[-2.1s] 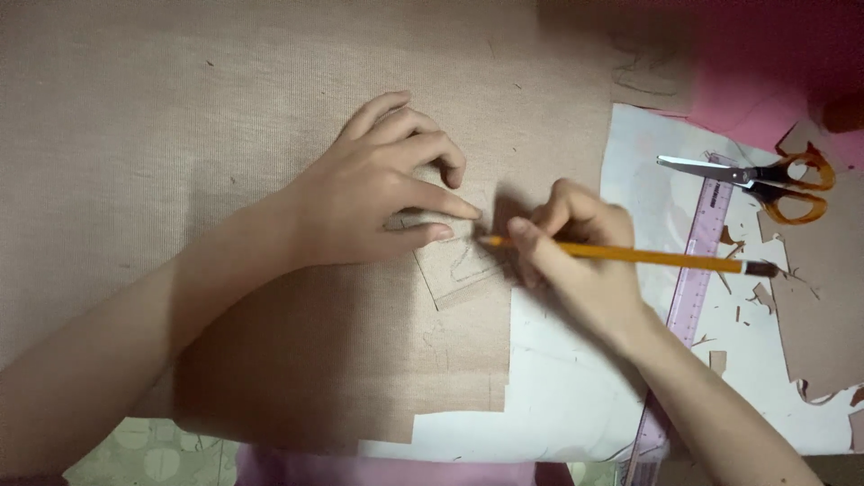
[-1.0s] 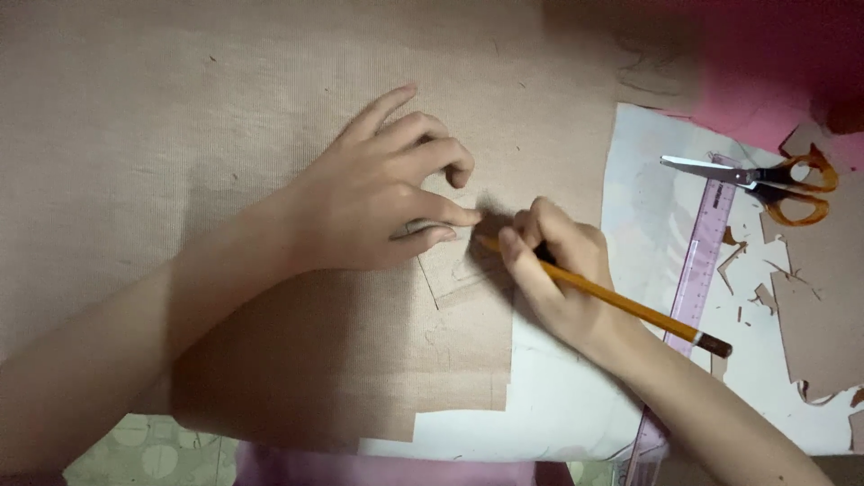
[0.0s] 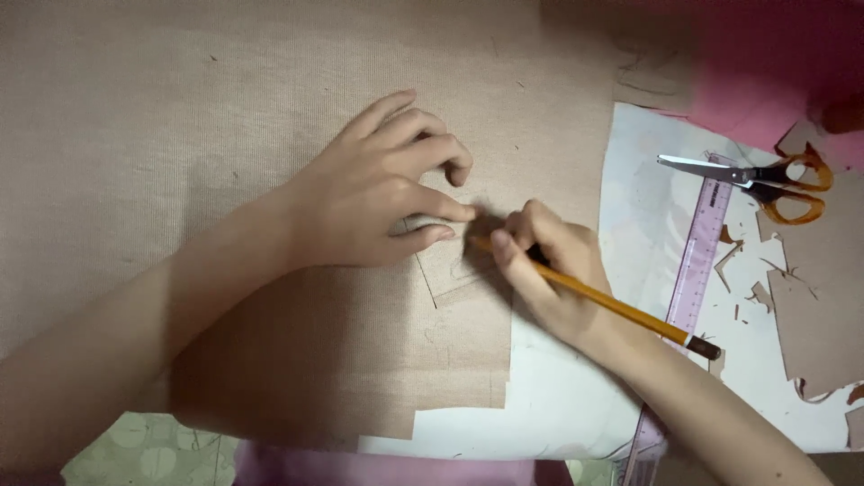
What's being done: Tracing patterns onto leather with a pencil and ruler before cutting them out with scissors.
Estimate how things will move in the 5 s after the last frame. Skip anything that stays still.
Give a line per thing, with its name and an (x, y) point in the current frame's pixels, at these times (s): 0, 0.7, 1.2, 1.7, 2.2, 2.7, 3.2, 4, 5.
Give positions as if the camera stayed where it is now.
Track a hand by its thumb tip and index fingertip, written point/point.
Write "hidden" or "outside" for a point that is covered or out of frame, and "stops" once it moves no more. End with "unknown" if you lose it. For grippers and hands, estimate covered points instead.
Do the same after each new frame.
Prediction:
yellow pencil: (594, 296) (593, 307) (589, 312) (681, 239) (574, 261) (640, 237) (629, 247) (554, 302) (658, 265)
small brown leather piece: (455, 262) (456, 259) (454, 260) (457, 256) (463, 262) (482, 187) (494, 232) (446, 211) (504, 198)
left hand: (442, 232)/(467, 223) (445, 230)/(476, 223) (447, 229)/(475, 222) (456, 212)/(502, 208) (438, 130)/(462, 121) (457, 192)/(484, 104) (420, 216)/(408, 242) (411, 130)/(433, 133) (475, 219)/(501, 146)
right hand: (499, 238)/(528, 262) (484, 260)/(521, 281) (482, 259)/(516, 282) (626, 165)/(600, 189) (500, 229)/(555, 227) (572, 181)/(614, 183) (553, 213)/(582, 192) (481, 270)/(483, 258) (578, 185)/(629, 202)

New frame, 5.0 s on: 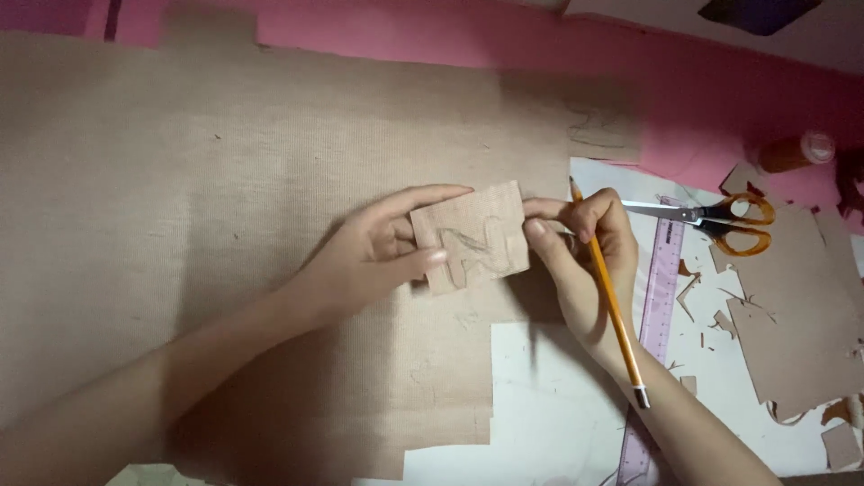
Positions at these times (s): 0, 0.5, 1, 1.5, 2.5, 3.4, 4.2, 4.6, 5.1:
yellow pencil: (607, 290) (628, 270) (584, 323) (577, 266) (577, 273) (573, 270) (604, 258) (606, 232) (603, 232)
small brown leather piece: (471, 238) (455, 252) (464, 241) (457, 277) (471, 270) (471, 271) (476, 266) stops
left hand: (446, 258)/(466, 193) (391, 233)/(435, 260) (442, 269)/(457, 226) (419, 251)/(491, 216) (449, 246)/(477, 245) (451, 249)/(467, 247) (453, 247)/(485, 242) stops
right hand: (535, 224)/(578, 236) (575, 202)/(555, 219) (531, 270)/(500, 246) (478, 263)/(516, 273) (486, 253)/(524, 275) (485, 238)/(514, 272) (517, 252)/(541, 270) (521, 235)/(552, 254) (516, 207)/(547, 240)

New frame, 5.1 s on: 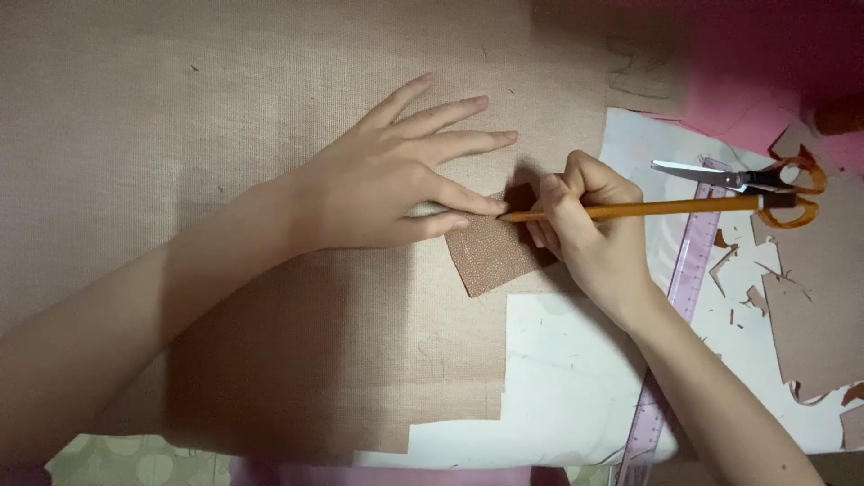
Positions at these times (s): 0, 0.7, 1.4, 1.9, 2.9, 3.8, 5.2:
yellow pencil: (648, 208) (665, 200) (637, 218) (623, 227) (656, 171) (498, 161) (673, 170)
small brown leather piece: (494, 243) (493, 241) (492, 240) (490, 239) (487, 214) (450, 213) (493, 187)
orange-handled scissors: (741, 181) (741, 181) (741, 181) (741, 181) (741, 181) (741, 181) (762, 200)
left hand: (466, 223)/(502, 210) (466, 222)/(500, 210) (470, 225)/(501, 211) (466, 220)/(497, 212) (452, 184)/(502, 142) (458, 164)/(494, 154) (467, 201)/(492, 157)
right hand: (544, 174)/(577, 215) (557, 210)/(575, 242) (528, 210)/(564, 248) (512, 229)/(558, 265) (619, 128)/(663, 98) (483, 258)/(469, 208) (810, 231)/(815, 205)

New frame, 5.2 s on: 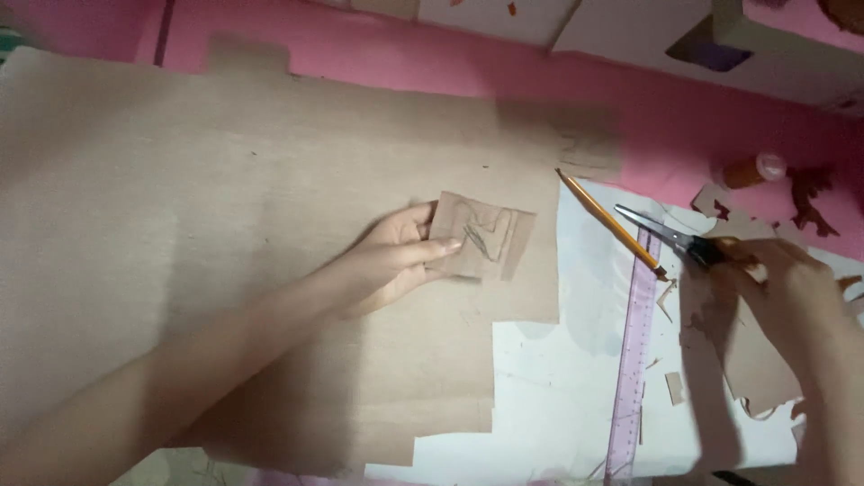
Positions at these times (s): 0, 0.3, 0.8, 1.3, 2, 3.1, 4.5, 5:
small brown leather piece: (477, 236) (467, 226) (450, 209) (473, 234) (471, 229) (466, 271) (457, 261) (450, 288)
orange-handled scissors: (695, 247) (681, 286) (513, 334) (482, 313) (490, 314) (509, 313) (609, 273) (609, 273)
left hand: (457, 246)/(475, 215) (451, 238)/(467, 196) (435, 214)/(456, 177) (459, 251)/(458, 214) (456, 249)/(465, 204) (482, 301)/(482, 291) (428, 195)/(448, 190) (430, 192)/(434, 220)
right hand: (732, 270)/(734, 250) (703, 320)/(681, 315) (533, 375)/(496, 407) (479, 359)/(469, 376) (477, 354)/(505, 384) (491, 349)/(491, 362) (471, 265)/(476, 247) (439, 280)/(436, 229)

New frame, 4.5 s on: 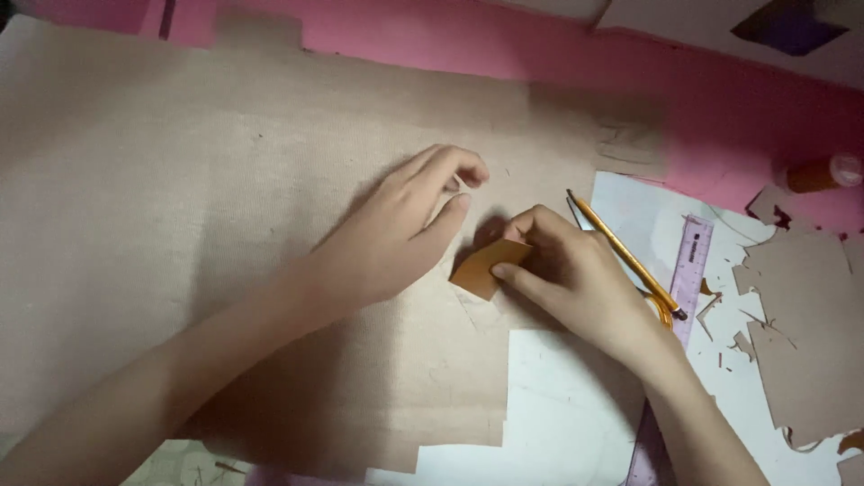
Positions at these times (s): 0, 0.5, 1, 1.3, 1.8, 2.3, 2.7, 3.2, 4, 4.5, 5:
small brown leather piece: (486, 267) (478, 298) (518, 239) (530, 233) (552, 208) (498, 219) (516, 240) (512, 244) (527, 239) (532, 234) (534, 227)
left hand: (458, 197)/(481, 190) (460, 191)/(462, 221) (519, 264)/(529, 216) (514, 251)/(533, 238) (504, 235)/(515, 222) (482, 216)/(491, 244) (507, 229)/(496, 271) (506, 230)/(480, 266) (517, 264)/(506, 270) (532, 257)/(505, 262) (532, 227)/(513, 257)
right hand: (501, 272)/(507, 253) (465, 289)/(465, 231) (536, 227)/(557, 207) (551, 215)/(547, 191) (582, 207)/(586, 199) (563, 224)/(546, 206) (530, 229)/(521, 204) (523, 233)/(517, 217) (544, 215)/(541, 205) (529, 226)/(530, 218) (537, 211)/(527, 206)

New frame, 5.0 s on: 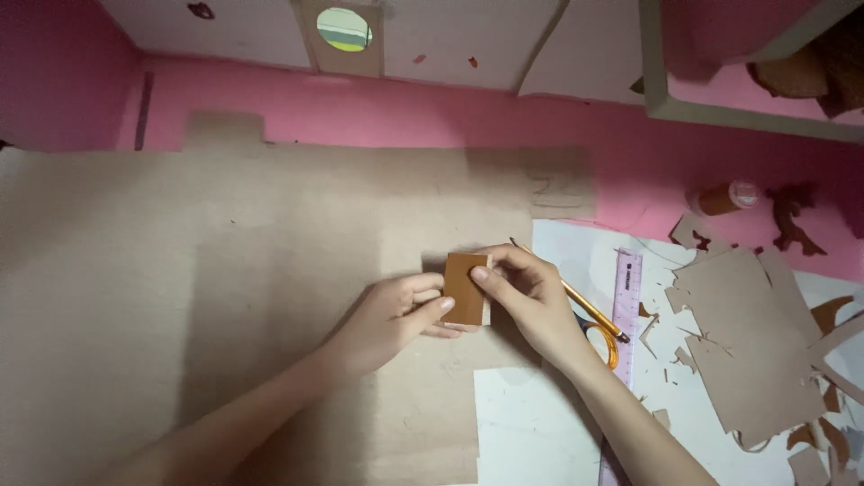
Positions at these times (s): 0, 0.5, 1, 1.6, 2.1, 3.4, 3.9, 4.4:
small brown leather piece: (466, 289) (465, 284) (463, 277) (496, 264) (621, 247) (625, 254) stops
translucent pink ruler: (621, 367) (621, 367) (621, 367) (621, 367) (621, 367) (609, 380) (674, 356) (751, 329)
left hand: (463, 290)/(450, 317) (448, 295)/(452, 281) (452, 281)/(464, 281) (434, 273)/(457, 259) (322, 367)/(328, 279) (436, 390)/(443, 325) (465, 485)/(496, 467) unknown
right hand: (473, 269)/(465, 265) (479, 259)/(467, 241) (480, 251)/(462, 237) (509, 238)/(503, 234) (601, 285)/(598, 254) outside/(582, 441) unknown

